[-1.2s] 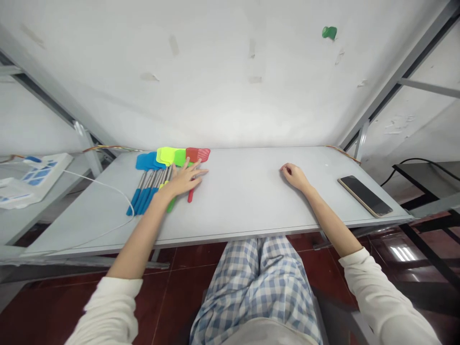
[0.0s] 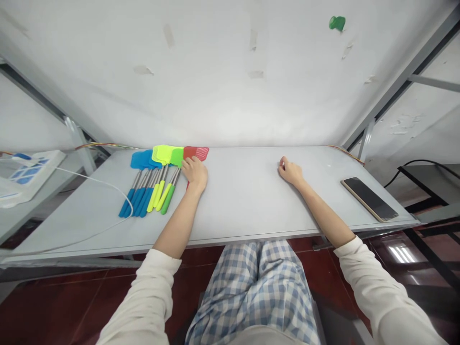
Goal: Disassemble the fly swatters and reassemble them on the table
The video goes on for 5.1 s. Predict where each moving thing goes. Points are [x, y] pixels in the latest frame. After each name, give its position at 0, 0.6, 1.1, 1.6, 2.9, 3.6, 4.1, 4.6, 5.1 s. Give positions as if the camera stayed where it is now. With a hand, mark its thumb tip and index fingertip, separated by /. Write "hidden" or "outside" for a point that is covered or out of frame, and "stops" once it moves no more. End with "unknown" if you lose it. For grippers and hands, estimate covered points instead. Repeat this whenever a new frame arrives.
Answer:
red fly swatter: [193, 168] [235, 159] [256, 166] [257, 168] [256, 166] [258, 164] [264, 159] [254, 154] [261, 156]
left hand: [197, 165]/[195, 160] [233, 165]/[232, 161] [252, 171]/[251, 166] [252, 172]/[250, 171] [249, 168]/[248, 172] [247, 167]/[244, 164] [227, 164]/[227, 162] [214, 160]/[213, 161] [211, 160]/[209, 161]
right hand: [282, 167]/[280, 164] [269, 167]/[264, 157] [262, 169]/[257, 167] [260, 170]/[256, 170] [267, 164]/[260, 163] [261, 165]/[259, 166] [287, 157]/[279, 161] [293, 152]/[292, 154] [299, 156]/[292, 158]

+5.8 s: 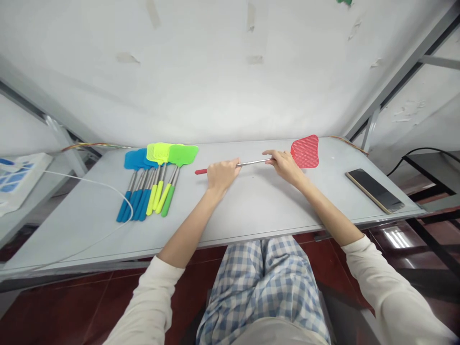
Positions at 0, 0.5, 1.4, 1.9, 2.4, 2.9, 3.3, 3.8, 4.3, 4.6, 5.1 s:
red fly swatter: [260, 161] [252, 158] [252, 163] [256, 155] [262, 155] [263, 156] [272, 152] [275, 153] [271, 161] [268, 165] [258, 159]
left hand: [237, 164]/[235, 165] [220, 158]/[220, 160] [245, 163]/[241, 166] [228, 162]/[227, 160] [236, 160]/[232, 162] [217, 160]/[215, 160] [211, 156]/[211, 159] [219, 159]/[217, 158] [229, 166]/[229, 165] [240, 169]/[239, 169] [243, 161]/[239, 164]
right hand: [266, 159]/[262, 154] [292, 138]/[289, 144] [258, 164]/[255, 159] [274, 154]/[272, 153] [265, 157]/[269, 157] [292, 146]/[297, 158] [312, 141]/[315, 154] [302, 143]/[306, 155] [279, 152]/[286, 163] [268, 158]/[275, 168] [268, 153]/[274, 163]

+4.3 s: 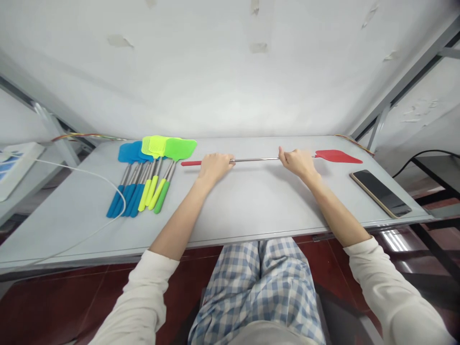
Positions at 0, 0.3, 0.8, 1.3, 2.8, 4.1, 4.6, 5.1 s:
red fly swatter: [273, 159] [269, 164] [259, 157] [262, 164] [249, 162] [314, 160] stops
green fly swatter: [172, 170] [172, 170] [172, 170] [172, 170] [172, 170] [192, 167] [256, 154] [251, 160]
left hand: [229, 163]/[228, 162] [240, 167]/[239, 166] [243, 158]/[239, 162] [255, 163]/[249, 167] [247, 163]/[244, 165] [190, 175]/[191, 171] [247, 167]/[250, 162] [247, 164]/[250, 162]
right hand: [282, 150]/[289, 162] [270, 156]/[277, 166] [269, 150]/[276, 161] [263, 155]/[271, 163] [271, 144]/[272, 140] [321, 174]/[323, 170] [261, 165]/[254, 156] [258, 160]/[256, 159]

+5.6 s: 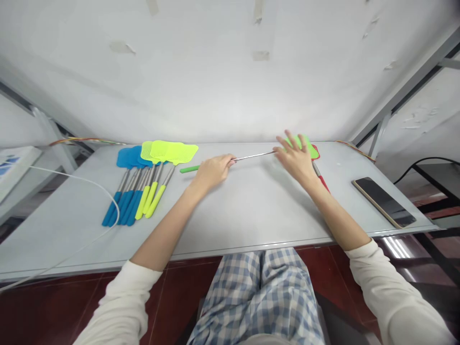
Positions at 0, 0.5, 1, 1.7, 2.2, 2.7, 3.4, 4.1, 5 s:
green fly swatter: [254, 155] [263, 165] [252, 152] [274, 157] [285, 158] [280, 175] [259, 170] [243, 157] [246, 151]
left hand: [231, 162]/[234, 161] [239, 170]/[235, 170] [205, 154]/[202, 158] [220, 158]/[219, 161] [220, 165]/[219, 162] [251, 177]/[245, 177] [244, 172]/[240, 172] [232, 160]/[230, 160] [260, 152]/[260, 159]
right hand: [277, 152]/[273, 151] [262, 162]/[272, 167] [293, 148]/[297, 157] [289, 149]/[293, 159] [296, 149]/[300, 162] [255, 170]/[263, 179] unknown

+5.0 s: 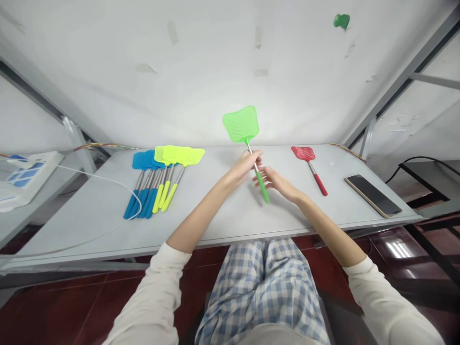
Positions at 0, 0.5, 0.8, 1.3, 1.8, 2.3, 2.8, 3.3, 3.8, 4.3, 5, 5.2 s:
green fly swatter: [250, 150] [290, 164] [295, 167] [307, 167] [303, 159] stops
neon yellow fly swatter: [180, 174] [179, 174] [186, 174] [230, 171] [263, 168] [266, 164] [276, 158] [272, 156] [259, 157] [275, 160] [271, 170] [256, 163]
left hand: [261, 153]/[262, 159] [195, 178]/[186, 172] [189, 178]/[183, 174] [227, 177]/[227, 174] [258, 175]/[260, 171] [252, 170]/[253, 177] [250, 170]/[251, 166] [223, 165]/[221, 164] [209, 160]/[207, 161] [226, 165]/[225, 163] [254, 174]/[250, 174] [241, 166]/[238, 166]
right hand: [267, 164]/[258, 169] [296, 178]/[297, 175] [306, 178]/[307, 175] [316, 176]/[319, 173] [266, 170]/[263, 170] [283, 158]/[276, 159] [267, 162]/[263, 163] [297, 154]/[292, 157] [291, 154]/[289, 156] [293, 151]/[299, 164] [264, 164]/[270, 173] [276, 155]/[282, 166]

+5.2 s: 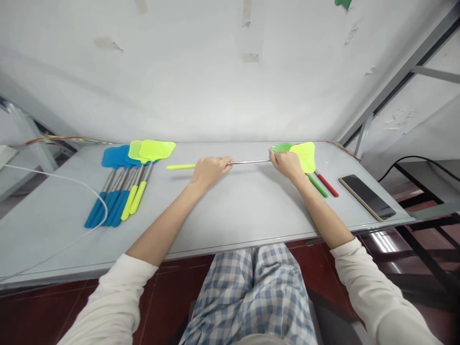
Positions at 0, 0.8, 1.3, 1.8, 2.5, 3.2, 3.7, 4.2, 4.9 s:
neon yellow fly swatter: [246, 162] [234, 160] [235, 176] [258, 159] [278, 159] [301, 168] stops
neon yellow fly swatter: [147, 172] [147, 172] [147, 172] [147, 172] [147, 172] [188, 174] [249, 176] [254, 171] [263, 171]
left hand: [230, 165]/[227, 165] [225, 164]/[223, 163] [239, 175]/[234, 174] [240, 171]/[236, 173] [206, 177]/[203, 166] [187, 183]/[185, 176] [246, 180]/[245, 177] [230, 180]/[225, 191] [230, 178]/[224, 177]
right hand: [268, 153]/[274, 165] [269, 150]/[274, 138] [261, 160]/[260, 165] [298, 134]/[291, 145] [276, 163]/[276, 167] [301, 169]/[306, 164] [257, 175]/[255, 177] [287, 164]/[281, 166] [279, 164]/[289, 173]

